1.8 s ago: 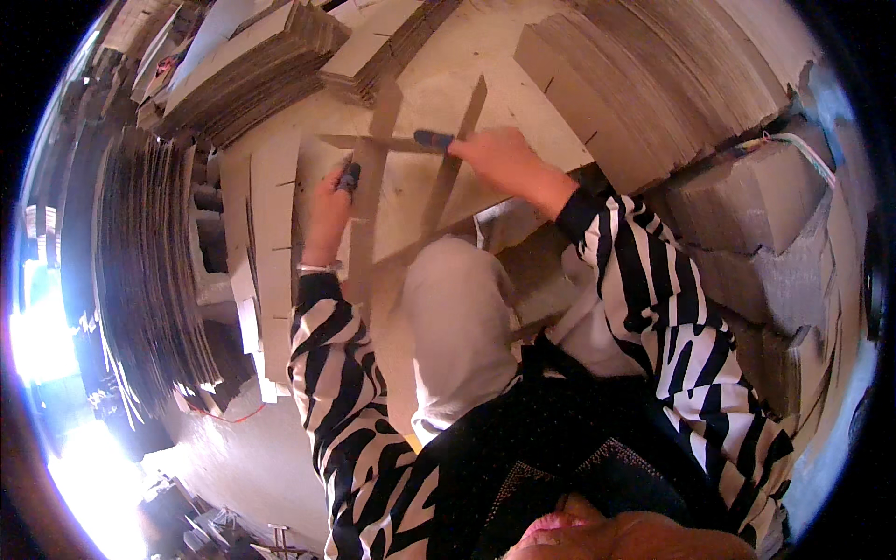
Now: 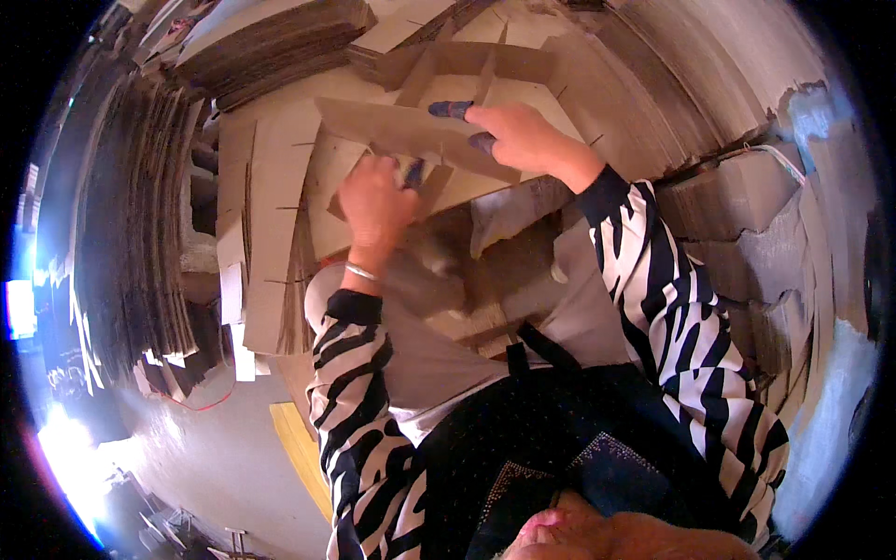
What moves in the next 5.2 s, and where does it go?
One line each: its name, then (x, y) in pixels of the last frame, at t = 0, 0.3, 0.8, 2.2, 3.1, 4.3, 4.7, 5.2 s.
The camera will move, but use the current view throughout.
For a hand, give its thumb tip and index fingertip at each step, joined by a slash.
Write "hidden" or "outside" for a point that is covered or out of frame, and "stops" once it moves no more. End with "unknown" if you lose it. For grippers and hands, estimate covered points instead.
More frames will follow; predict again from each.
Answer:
long slotted cardboard strip: (445, 171) (437, 166) (452, 160) (468, 154) (446, 157) hidden hidden hidden
long slotted cardboard strip: (381, 143) (381, 143) (381, 143) (381, 143) (392, 124) (495, 134) (258, 137) hidden
short slotted cardboard strip: (417, 134) (396, 149) (394, 170) (417, 174) (411, 202) hidden hidden hidden
short slotted cardboard strip: hidden hidden hidden (604, 112) (532, 54) hidden hidden hidden
left hand: (400, 185)/(393, 177) (385, 238)/(383, 233) (374, 239)/(373, 227) (417, 213)/(414, 204) (355, 165)/(348, 148) (477, 208)/(476, 181) (245, 209)/(236, 166) (236, 281)/(230, 262)
right hand: (487, 140)/(469, 121) (483, 157)/(463, 142) (478, 200)/(460, 190) (480, 209)/(470, 202) (574, 110)/(578, 93) (486, 175)/(475, 167) (552, 87)/(518, 93) (575, 107)/(563, 100)

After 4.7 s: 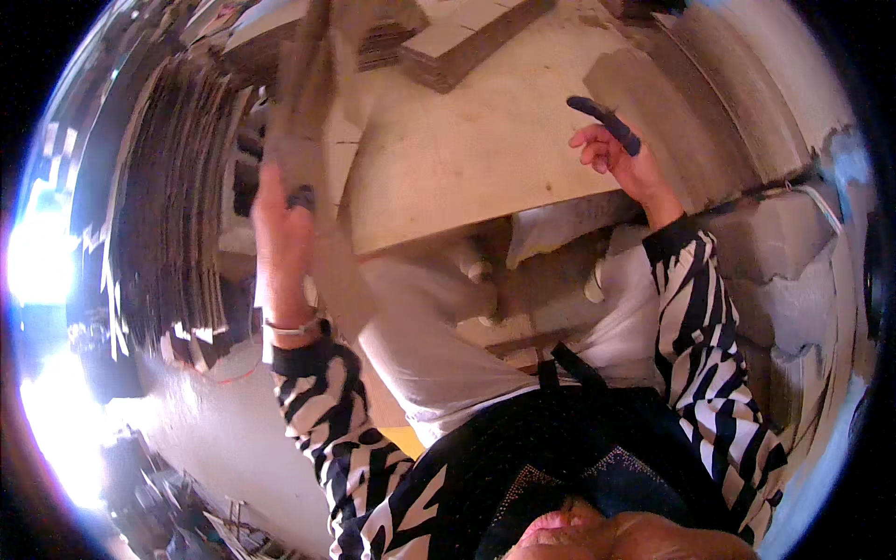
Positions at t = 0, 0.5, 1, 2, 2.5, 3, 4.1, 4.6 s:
long slotted cardboard strip: (317, 207) (317, 207) (308, 209) (471, 195) (463, 189) (474, 183) (499, 195) (479, 196)
long slotted cardboard strip: hidden hidden hidden (313, 216) (313, 216) (313, 216) (319, 215) (382, 192)
short slotted cardboard strip: hidden (634, 124) (647, 92) (473, 125) (471, 133) (471, 132) (483, 134) (452, 127)
left hand: (285, 210)/(279, 168) (272, 269)/(268, 250) (335, 171)/(322, 167) (456, 180)/(461, 177) (452, 179)/(454, 173) (461, 175)/(461, 173) (335, 192)/(329, 180) (399, 175)/(395, 162)
right hand: (599, 116)/(565, 119) (621, 137)/(611, 127) (693, 156)/(697, 145) (524, 174)/(516, 166) (535, 172)/(519, 160) (540, 173)/(522, 159) (537, 171)/(526, 161) (522, 176)/(507, 168)

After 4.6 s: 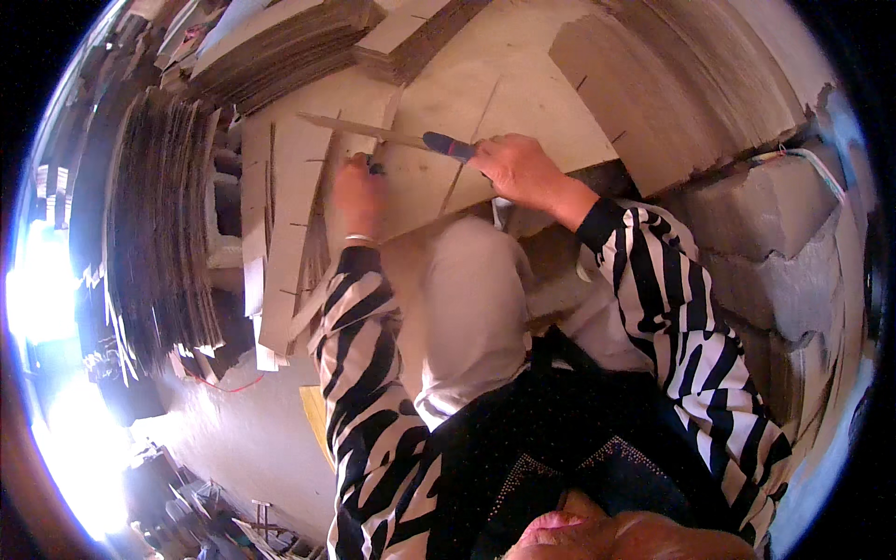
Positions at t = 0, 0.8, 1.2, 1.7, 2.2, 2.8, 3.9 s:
long slotted cardboard strip: (451, 193) (472, 184) (471, 186) (474, 167) (470, 165) (470, 165) (466, 153)
long slotted cardboard strip: (361, 196) (400, 200) (407, 183) (403, 169) (428, 157) (408, 165) (390, 139)
short slotted cardboard strip: (392, 136) (434, 137) (436, 139) (446, 109) (500, 82) stops
short slotted cardboard strip: hidden hidden hidden hidden (598, 96) (477, 106) (413, 164)
left hand: (379, 176)/(373, 164) (384, 171)/(395, 164) (394, 160)/(399, 156) (354, 214)/(351, 202) (381, 248)/(367, 232) (376, 224)/(372, 211) (416, 207)/(417, 194)
right hand: (495, 168)/(478, 161) (512, 161)/(491, 152) (511, 160)/(493, 152) (519, 127)/(501, 117) (576, 109)/(572, 81) (563, 139)/(565, 119) (499, 199)/(487, 190)

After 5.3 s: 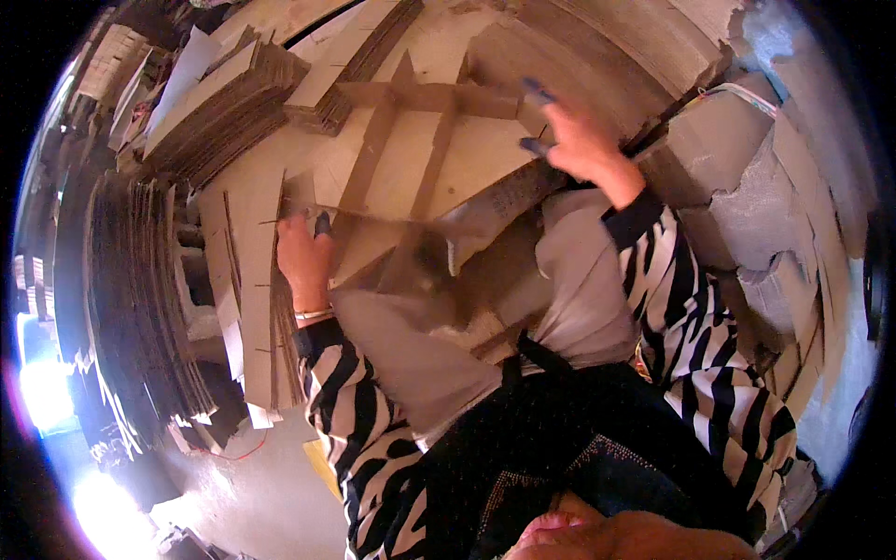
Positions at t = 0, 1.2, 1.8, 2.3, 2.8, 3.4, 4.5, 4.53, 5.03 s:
long slotted cardboard strip: (361, 175) (349, 186) (357, 177) (341, 186) (365, 174) (402, 192) hidden hidden hidden
short slotted cardboard strip: (385, 221) (371, 235) (387, 229) (370, 235) (396, 218) hidden hidden hidden hidden
short slotted cardboard strip: (525, 84) (374, 114) (394, 146) (380, 158) (414, 145) hidden hidden hidden hidden
short slotted cardboard strip: hidden (512, 59) (512, 59) (512, 59) (512, 59) (543, 74) (399, 119) stops
long slotted cardboard strip: hidden hidden hidden hidden hidden (253, 276) (283, 282) (286, 279) (271, 256)
left hand: (325, 224)/(308, 212) (336, 214)/(333, 211) (345, 206)/(341, 203) (338, 201)/(332, 194) (322, 214)/(315, 219) (368, 185)/(373, 162) (258, 254)/(249, 251) (267, 248)/(256, 244) (268, 246)/(265, 240)
right hand: (531, 151)/(533, 115) (459, 127)/(457, 111) (480, 158)/(463, 151) (473, 173)/(457, 162) (491, 120)/(478, 106) (566, 80)/(565, 55) (497, 155)/(481, 143) (498, 156)/(482, 144) (474, 159)/(461, 153)

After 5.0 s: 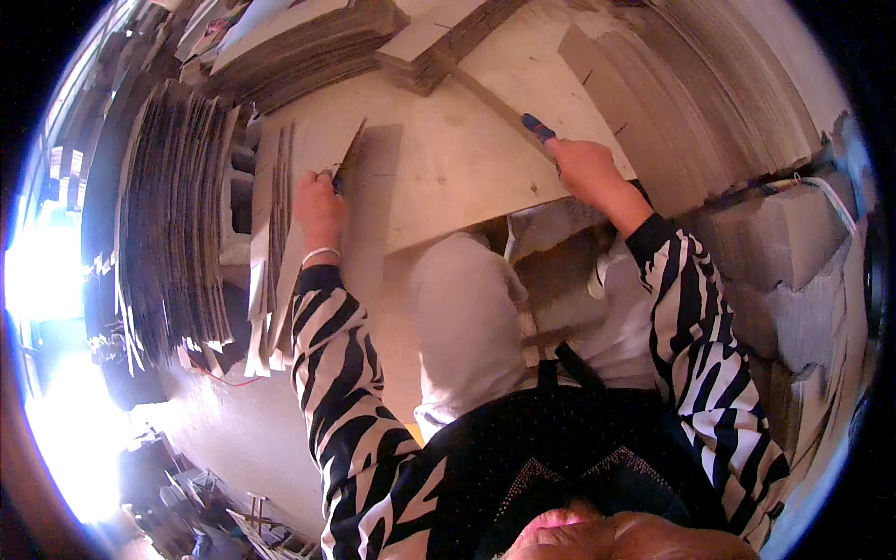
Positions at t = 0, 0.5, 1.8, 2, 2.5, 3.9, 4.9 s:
short slotted cardboard strip: (504, 109) (449, 119) (470, 118) (467, 134) (479, 133) (506, 117) (506, 117)
long slotted cardboard strip: (329, 203) (440, 201) (487, 190) (488, 178) (496, 178) (491, 171) (468, 197)
long slotted cardboard strip: hidden (301, 235) (406, 183) (436, 190) (428, 161) (432, 176) (421, 214)
short slotted cardboard strip: hidden hidden hidden hidden (604, 101) (436, 175) (420, 178)
left hand: (328, 192)/(326, 185) (436, 168)/(436, 166) (415, 171)/(412, 167) (419, 161)/(423, 158) (419, 149)/(417, 140) (401, 209)/(395, 200) (425, 254)/(422, 244)
right hand: (558, 161)/(547, 151) (531, 175)/(518, 164) (543, 173)/(532, 161) (537, 172)/(523, 163) (547, 169)/(532, 156) (530, 206)/(529, 186) (527, 198)/(518, 184)

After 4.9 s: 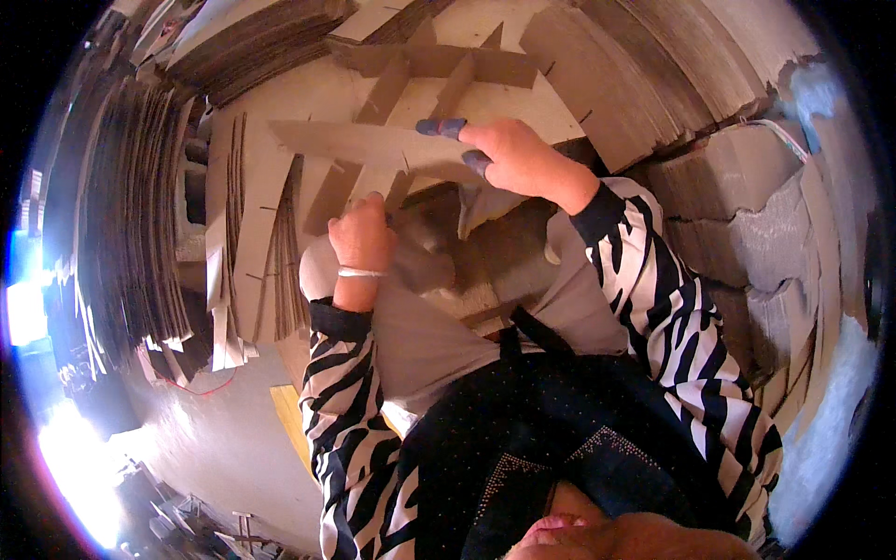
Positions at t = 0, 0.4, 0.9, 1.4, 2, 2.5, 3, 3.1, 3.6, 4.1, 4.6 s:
short slotted cardboard strip: (437, 62) (437, 62) (437, 62) (437, 62) (437, 62) (437, 62) (451, 49) (456, 53) (467, 50) (503, 74) (503, 74)
long slotted cardboard strip: (417, 157) (438, 151) (450, 153) (440, 150) (438, 149) (438, 149) (446, 138) (448, 145) (466, 130) (455, 116) (455, 116)
long slotted cardboard strip: (353, 151) (353, 151) (353, 151) (353, 151) (366, 149) (372, 141) (377, 133) (378, 137) (402, 110) (425, 107) (382, 105)
short slotted cardboard strip: (371, 144) (375, 148) (387, 158) (378, 171) (377, 171) (388, 168) (391, 163) (393, 170) (402, 168) (410, 185) (406, 177)
short slotted cardboard strip: hidden hidden hidden hidden hidden hidden hidden hidden (597, 92) (595, 94) (448, 58)
left hand: (378, 224)/(375, 213) (388, 227)/(387, 216) (404, 226)/(407, 215) (413, 217)/(409, 208) (333, 204)/(325, 195) (338, 182)/(334, 177) (341, 180)/(337, 179) (342, 180)/(336, 178) (351, 147)/(336, 126) (374, 147)/(372, 142) (358, 134)/(355, 124)
right hand: (476, 154)/(466, 141) (491, 169)/(484, 157) (490, 189)/(453, 163) (483, 189)/(465, 185) (481, 193)/(467, 184) (482, 194)/(463, 187) (483, 190)/(473, 186) (485, 194)/(474, 191) (474, 195)/(466, 184) (620, 132)/(627, 118) (505, 90)/(501, 58)

